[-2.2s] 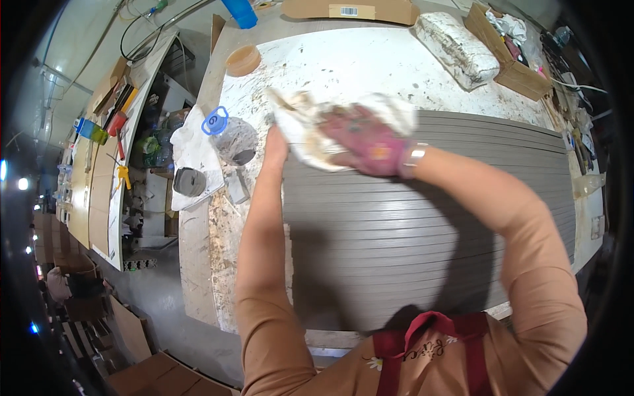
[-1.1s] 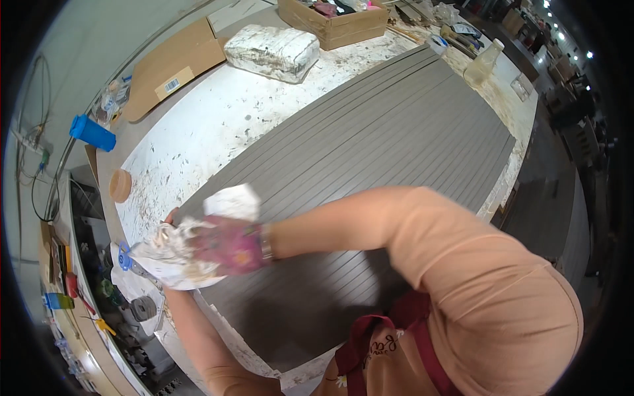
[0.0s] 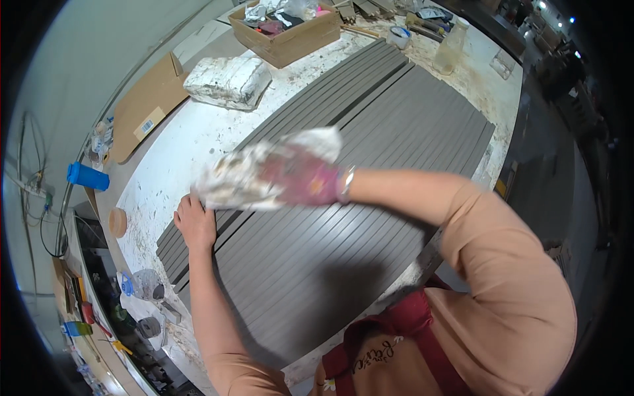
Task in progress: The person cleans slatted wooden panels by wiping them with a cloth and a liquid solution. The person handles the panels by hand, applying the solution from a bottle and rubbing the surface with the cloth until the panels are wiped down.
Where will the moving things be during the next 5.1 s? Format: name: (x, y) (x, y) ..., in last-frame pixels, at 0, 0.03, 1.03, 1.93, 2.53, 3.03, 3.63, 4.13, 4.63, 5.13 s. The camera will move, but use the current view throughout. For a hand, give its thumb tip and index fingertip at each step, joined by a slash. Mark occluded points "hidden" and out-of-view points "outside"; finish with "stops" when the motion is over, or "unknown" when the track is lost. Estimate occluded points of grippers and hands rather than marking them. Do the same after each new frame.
stained white cloth: (253, 176) (263, 161) (329, 97) (314, 90) (362, 84) (196, 287) (268, 201) (380, 107) (402, 137) (368, 230)
bunch of gray wooden slats: (322, 208) (322, 206) (304, 210) (331, 185) (310, 215) (337, 193) (316, 217) (315, 207) stops
left hand: (211, 197)/(193, 186) (210, 196)/(192, 186) (217, 187)/(197, 179) (233, 112)/(216, 93) (164, 265)/(146, 264) (168, 267)/(167, 262) (168, 263)/(150, 256) (198, 279)/(179, 267) (246, 302)/(209, 284) (326, 330)/(300, 306)
right hand: (285, 188)/(265, 165) (292, 179)/(271, 158) (348, 118)/(334, 97) (324, 94)/(316, 78) (389, 86)/(380, 75) (223, 317)/(201, 301) (296, 231)/(277, 212) (380, 125)/(377, 111) (416, 161)/(403, 149) (397, 246)/(378, 236)

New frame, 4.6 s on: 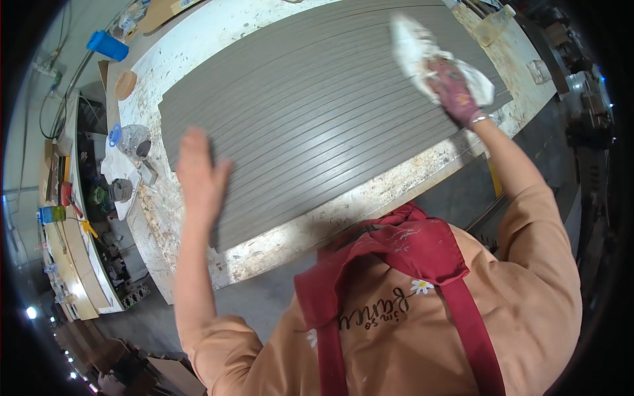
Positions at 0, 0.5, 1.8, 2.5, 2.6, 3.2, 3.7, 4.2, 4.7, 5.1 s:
stained white cloth: (426, 61) (374, 118) (356, 112) (389, 147) (353, 162) (436, 67) (430, 70) (431, 69) (443, 67) (345, 123)
left hand: (229, 163)/(200, 132) (301, 218)/(284, 176) (294, 221)/(281, 178) (298, 222)/(288, 177) (297, 220)/(287, 179) (307, 180)/(297, 172) (337, 154)/(320, 161) (339, 149)/(322, 158) (256, 241)/(221, 199) (243, 245)/(194, 226)
right hand: (434, 87)/(424, 72) (397, 145)/(382, 127) (386, 134)/(369, 115) (422, 176)/(396, 159) (394, 190)/(360, 179) (443, 83)/(439, 65) (439, 85)/(435, 64) (439, 84)/(435, 64) (448, 89)/(444, 67) (367, 136)/(350, 115)

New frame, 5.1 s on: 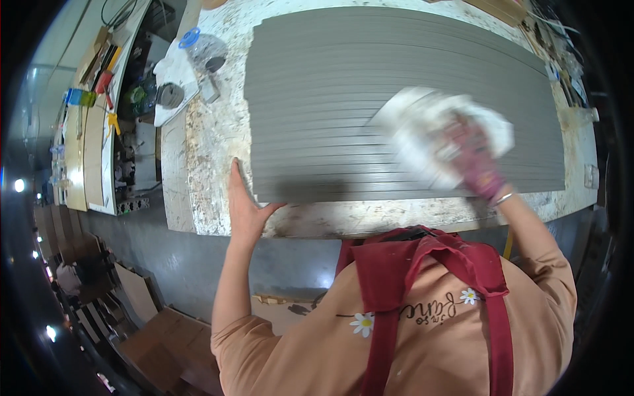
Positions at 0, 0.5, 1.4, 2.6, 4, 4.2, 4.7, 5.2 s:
stained white cloth: (431, 134) (279, 141) (411, 99) (564, 178) hidden (593, 107) (589, 168) (570, 180)
clear bottle of yellowish solution: (580, 117) (580, 117) (580, 117) (580, 117) (580, 117) (582, 119) (582, 144) (581, 124)
bunch of gray wooden slats: (396, 99) (396, 99) (444, 112) (451, 101) stops
left hand: (282, 201)/(241, 161) (283, 204)/(274, 178) (399, 22)/(386, 7) (572, 155)/(570, 150) (578, 135)/(580, 123) (579, 127)/(583, 105) (574, 146)/(585, 146) (578, 133)/(584, 146)
right hand: (445, 156)/(439, 129) (281, 188)/(260, 159) (401, 136)/(400, 100) (578, 191)/(575, 176) unknown

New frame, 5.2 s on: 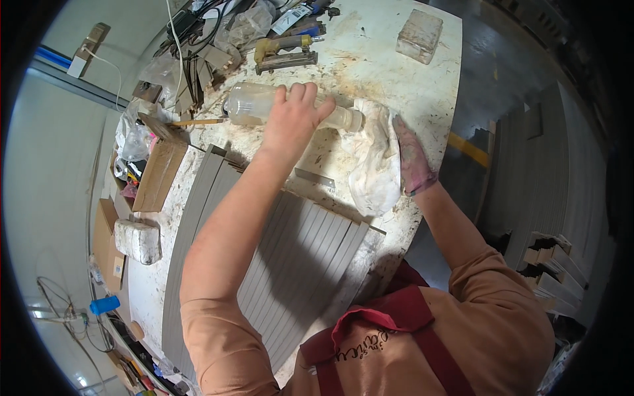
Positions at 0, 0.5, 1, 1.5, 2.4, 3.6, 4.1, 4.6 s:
stained white cloth: (374, 158) (380, 163) (382, 155) (404, 152) (216, 262) (218, 209) (203, 246) (221, 200)
clear bottle of yellowish solution: (287, 107) (301, 111) (331, 108) (293, 92) stops
bunch of gray wooden slats: (263, 257) (263, 257) (263, 257) (263, 257) (259, 280) (257, 272) (256, 277) hidden
left hand: (305, 115)/(330, 99) (316, 124)/(341, 111) (338, 117)/(348, 90) (276, 133)/(238, 109) (182, 269)/(171, 265) stops
right hand: (399, 118)/(376, 112) (402, 123)/(380, 115) (406, 116)/(385, 109) (430, 138)/(417, 123) (229, 268)/(224, 259) (226, 235)/(223, 225) (218, 250)/(211, 242) (226, 213)/(228, 208)

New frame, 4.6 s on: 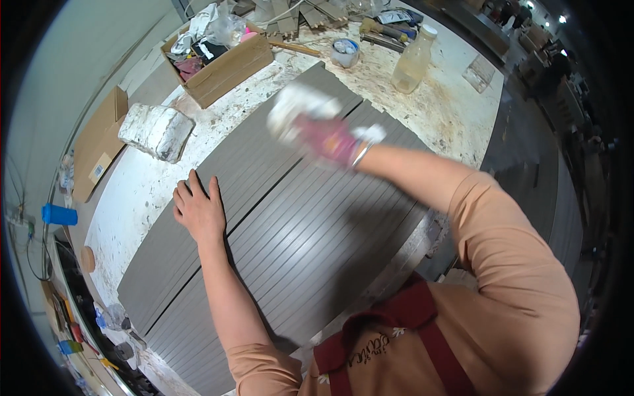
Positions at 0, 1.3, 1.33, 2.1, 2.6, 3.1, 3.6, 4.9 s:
stained white cloth: (305, 114) (363, 88) (361, 89) (360, 99) (345, 113) (365, 106) (394, 89) (410, 102)
bunch of gray wooden slats: hidden (288, 221) (288, 221) (286, 216) (283, 217) (280, 218) (283, 203) (288, 213)
right hand: (305, 128)/(304, 127) (340, 110)/(339, 108) (346, 103)/(348, 104) (351, 115)/(344, 114) (332, 128)/(325, 120) (354, 105)/(349, 92) (377, 78)/(377, 73) (393, 92)/(392, 87)

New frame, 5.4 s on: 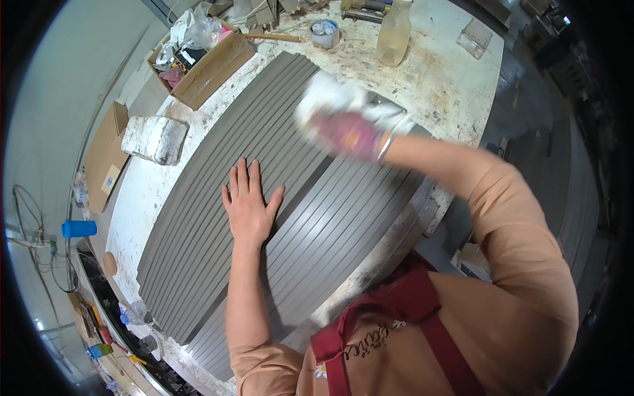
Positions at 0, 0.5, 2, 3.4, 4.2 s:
stained white cloth: (332, 107) (336, 97) (307, 91) (370, 82) (389, 84)
bunch of gray wooden slats: (282, 203) (280, 206) (270, 202) (288, 196) (293, 195)
left hand: (279, 191)/(251, 165) (276, 192)/(250, 166) (282, 184)/(250, 160) (324, 227)/(293, 188) (323, 225)/(292, 187)
right hand: (318, 140)/(314, 131) (328, 116)/(327, 107) (307, 108)/(301, 102) (367, 97)/(360, 88) (379, 90)/(372, 83)

